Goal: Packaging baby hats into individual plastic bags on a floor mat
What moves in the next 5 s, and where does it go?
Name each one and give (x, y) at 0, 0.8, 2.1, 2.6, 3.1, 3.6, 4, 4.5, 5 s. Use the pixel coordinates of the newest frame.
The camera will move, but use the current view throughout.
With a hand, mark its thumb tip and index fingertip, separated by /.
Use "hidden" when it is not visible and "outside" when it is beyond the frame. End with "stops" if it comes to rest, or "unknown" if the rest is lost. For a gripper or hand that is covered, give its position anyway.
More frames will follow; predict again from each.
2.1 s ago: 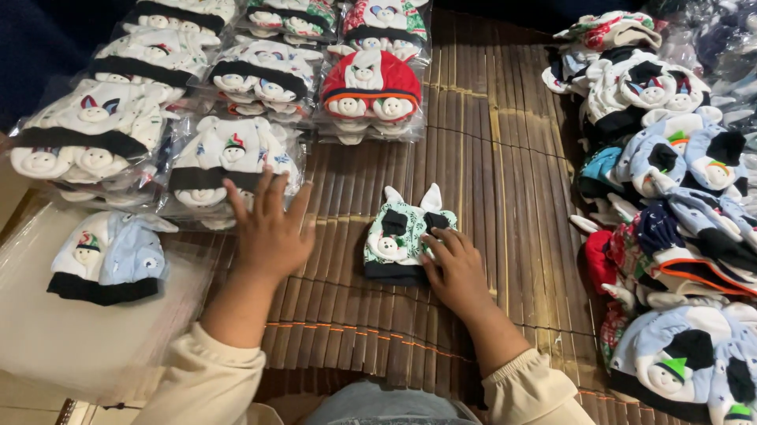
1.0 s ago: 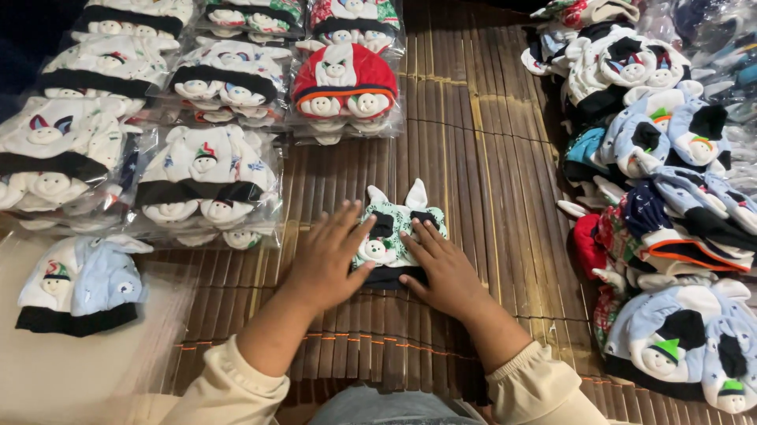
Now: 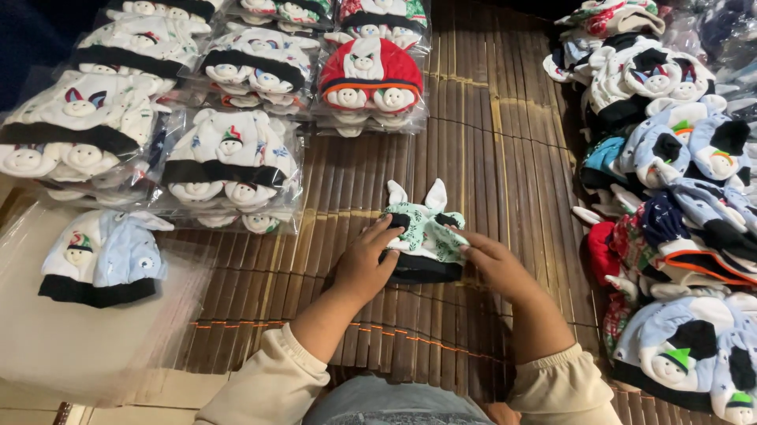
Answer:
green leaf-print baby hat with ears: (418, 244) (418, 244) (417, 251) (436, 206) (429, 235) stops
green leaf-print baby bootie: (446, 237) (507, 233) (508, 238) (508, 238) (508, 238) (508, 238) (508, 238) (513, 235) (520, 229)
green leaf-print baby bootie: (400, 229) (354, 220) (352, 226) stops
left hand: (395, 249)/(404, 227) (351, 242)/(362, 229) (364, 268)/(371, 237) (385, 201)/(391, 176) (389, 253)/(418, 229) (402, 271)/(426, 236) (409, 273)/(436, 233) (414, 269)/(438, 241) (427, 261)/(439, 240)
right hand: (466, 248)/(450, 231) (502, 267)/(492, 239) (453, 272)/(443, 264) (496, 203)/(473, 182) (457, 278)/(444, 236) (440, 294)/(434, 240) (453, 289)/(440, 240) (498, 273)/(496, 228) (516, 254)/(510, 219)

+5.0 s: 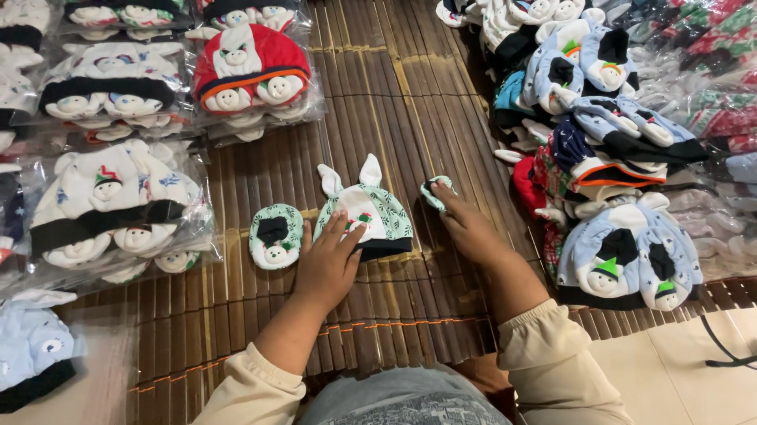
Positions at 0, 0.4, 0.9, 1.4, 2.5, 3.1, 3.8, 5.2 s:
green leaf-print baby bootie: (438, 194) (416, 204) (376, 235) (386, 237) (386, 250) stops
green leaf-print baby bootie: (276, 236) (276, 236) (276, 236) (276, 236) (276, 236) (276, 236) (276, 232) (439, 200)
left hand: (358, 250)/(365, 225) (366, 230)/(369, 208) (355, 218)/(359, 201) (380, 222)/(380, 195) (354, 246)/(369, 219) (341, 250)/(360, 226) (357, 242)/(356, 213) (348, 240)/(340, 235)
right hand: (443, 218)/(429, 185) (417, 233)/(411, 199) (375, 263)/(355, 242) (372, 268)/(363, 245) (397, 265)/(387, 237) (393, 249)/(374, 224) (277, 276)/(263, 231) (451, 210)/(457, 198)

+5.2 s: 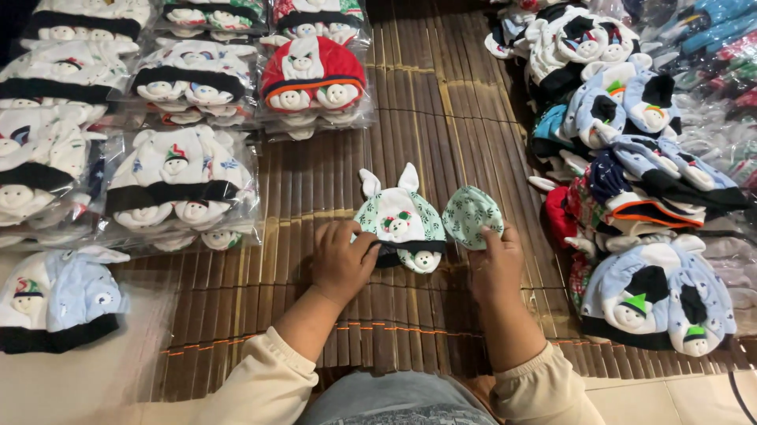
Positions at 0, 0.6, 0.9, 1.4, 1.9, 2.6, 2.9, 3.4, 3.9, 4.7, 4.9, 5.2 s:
green leaf-print baby bootie: (472, 218) (391, 238) (389, 252) (380, 258) (380, 272) stops
left hand: (380, 245)/(373, 239) (375, 224)/(374, 220) (384, 224)/(380, 219) (369, 244)/(374, 233) (361, 255)/(369, 243) (370, 264)/(371, 253) (393, 216)/(391, 190) (396, 229)/(387, 191) (293, 285)/(275, 241) (119, 351)/(114, 324) (111, 355)/(111, 325) (114, 362)/(110, 356)
right hand: (483, 228)/(490, 218) (396, 265)/(379, 244) (390, 266)/(379, 250) (375, 274)/(374, 259) (427, 260)/(420, 245) (435, 262)/(434, 254) (412, 219)/(407, 201) (401, 225)/(395, 197) (399, 227)/(395, 200) (266, 302)/(250, 260) (182, 369)/(150, 321) (113, 353)/(88, 337)

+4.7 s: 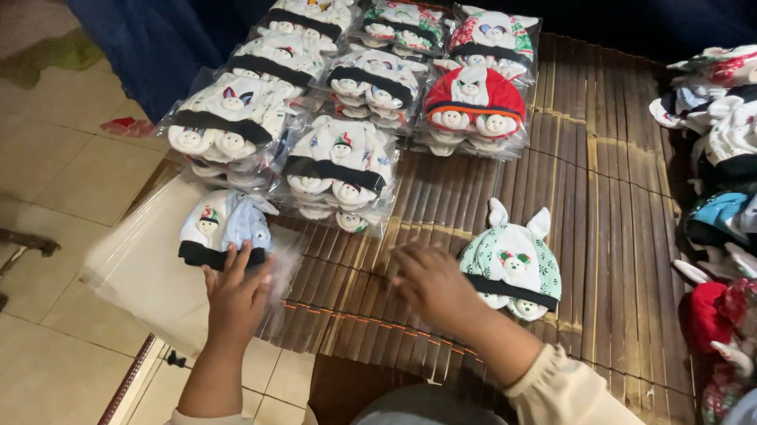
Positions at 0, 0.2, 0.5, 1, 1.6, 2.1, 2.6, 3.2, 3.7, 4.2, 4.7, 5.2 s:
green leaf-print baby hat with ears: (512, 266) (512, 266) (512, 266) (512, 266) (512, 266) (512, 266) (517, 262) (569, 276) (590, 288) (585, 288) (590, 280) (591, 269)
green leaf-print baby bootie: (528, 309) (528, 309) (528, 309) (528, 309) (528, 309) (528, 309) (528, 308) (591, 323) (620, 333) (615, 333) hidden hidden
green leaf-print baby bootie: (490, 300) (490, 300) (490, 300) (490, 300) (490, 300) (490, 300) (483, 300) (538, 318) (563, 332) (561, 332) (568, 333) (571, 321)
clear plastic bag: (195, 277) (195, 277) (198, 262) (254, 280) (381, 284) (444, 290) (454, 277) (462, 276) (482, 250) (481, 255) (475, 251) (475, 251)
left hand: (270, 280)/(273, 257) (265, 280)/(272, 258) (265, 286)/(264, 281) (271, 275)/(269, 243) (366, 285)/(357, 251) (466, 296)/(464, 259) (479, 289)/(484, 251) (489, 297)/(514, 265) (473, 285)/(521, 280) (513, 296)/(515, 275) (571, 307)/(594, 307) (562, 305)/(574, 296)
right hand: (397, 282)/(393, 243) (326, 309)/(310, 263) (283, 277)/(265, 259) (334, 273)/(316, 272) (456, 290)/(432, 289) (545, 277)/(538, 275) (535, 278)/(560, 277) (584, 291)/(604, 280) (604, 285)/(635, 282) (591, 297)/(628, 281) (586, 298)/(629, 290) (596, 286)/(614, 261)

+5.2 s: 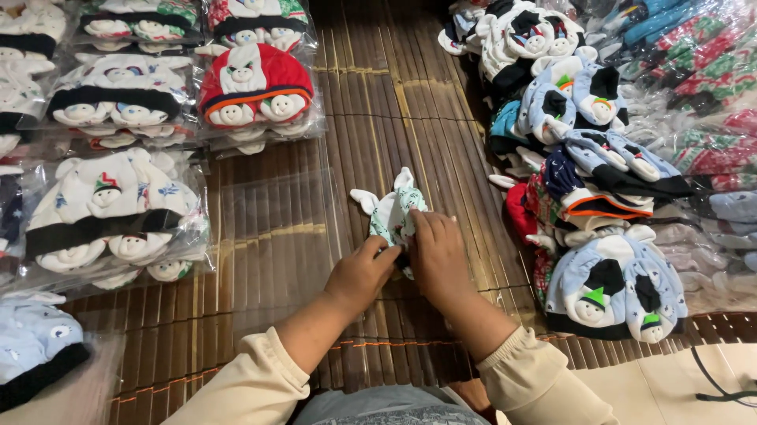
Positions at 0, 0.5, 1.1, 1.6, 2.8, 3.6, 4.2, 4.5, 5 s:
green leaf-print baby hat with ears: (399, 221) (396, 221) (396, 225) (397, 224) (359, 283) (383, 247) (369, 252) (357, 254) (363, 256)
clear plastic bag: (287, 250) (287, 250) (282, 256) (287, 242) (271, 225) (270, 221) (287, 232) (288, 234) (295, 235)
left hand: (391, 262)/(398, 250) (391, 262)/(388, 248) (292, 343)/(285, 302) (298, 318)/(290, 294) (291, 270)/(292, 260) (298, 267)/(298, 266) (319, 266)/(314, 261) (334, 267)/(331, 259) (351, 280)/(344, 244)
right hand: (406, 235)/(411, 207) (398, 266)/(392, 235) (410, 263)/(399, 237) (421, 259)/(409, 230) (417, 311)/(394, 278) (416, 258)/(411, 232) (396, 272)/(389, 243) (383, 277)/(377, 249) (378, 289)/(393, 246)

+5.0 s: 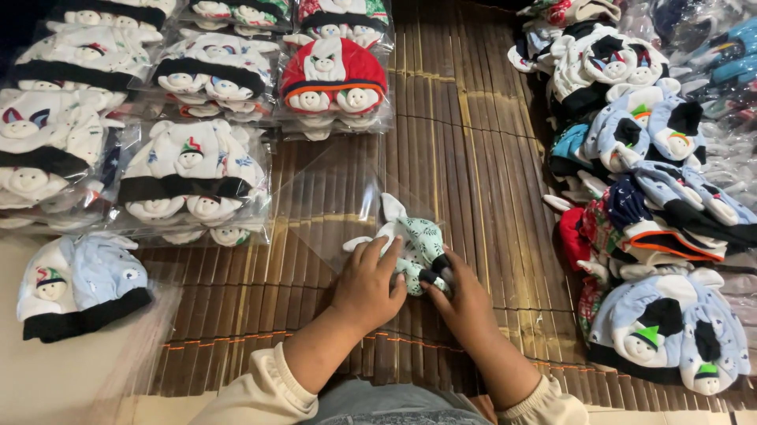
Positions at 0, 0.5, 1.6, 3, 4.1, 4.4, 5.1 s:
green leaf-print baby hat with ears: (413, 254) (406, 249) (379, 208) (360, 198) (362, 197) (364, 194) (401, 218)
green leaf-print baby bootie: hidden hidden hidden (390, 223) (393, 220) (395, 216) (424, 256)
green leaf-print baby bootie: hidden hidden hidden (353, 244) (357, 235) (357, 233) (382, 259)
clear plastic bag: (358, 222) (360, 219) (370, 213) (367, 215) (373, 219) (372, 218) (403, 251)
left hand: (401, 274)/(401, 238) (411, 267)/(412, 232) (439, 294)/(455, 256) (420, 293)/(434, 264) (368, 269)/(372, 236) (325, 239)/(310, 218) (347, 243)/(341, 213)
right hand: (423, 288)/(445, 249) (430, 291)/(439, 253) (411, 270)/(425, 235) (350, 259)/(346, 224) (437, 310)/(424, 300) (437, 209)/(438, 210) (459, 253)/(468, 256)

